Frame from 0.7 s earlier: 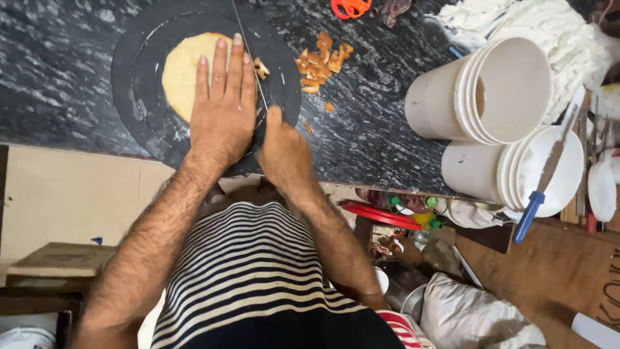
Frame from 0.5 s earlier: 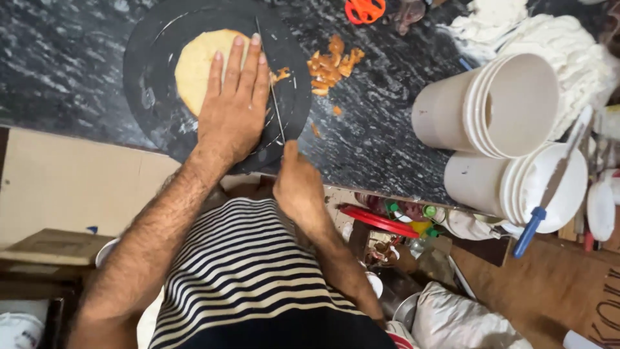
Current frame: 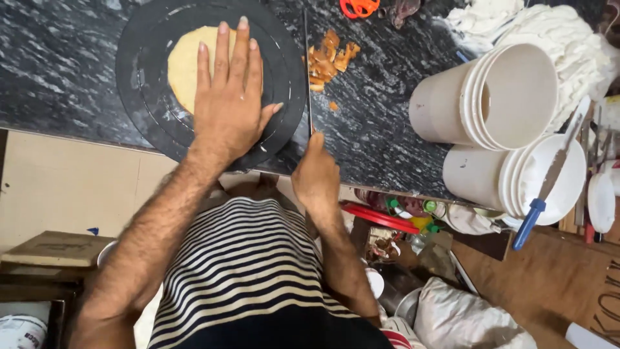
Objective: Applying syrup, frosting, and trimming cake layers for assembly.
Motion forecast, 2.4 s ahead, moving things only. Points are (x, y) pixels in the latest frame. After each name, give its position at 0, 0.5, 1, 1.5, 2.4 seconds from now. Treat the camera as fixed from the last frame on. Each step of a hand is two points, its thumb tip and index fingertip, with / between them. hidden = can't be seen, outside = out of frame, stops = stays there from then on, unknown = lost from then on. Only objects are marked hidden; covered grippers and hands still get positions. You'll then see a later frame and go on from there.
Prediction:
long knife: (309, 85) (268, 81) (261, 64) (292, 86) (266, 72)
left hand: (275, 105)/(252, 43) (266, 99)/(254, 45) (261, 105)/(253, 51) (274, 98)/(240, 37) (264, 104)/(254, 46)
right hand: (307, 158)/(312, 148) (284, 161)/(286, 139) (278, 149)/(281, 132) (301, 160)/(307, 145) (276, 148)/(281, 130)

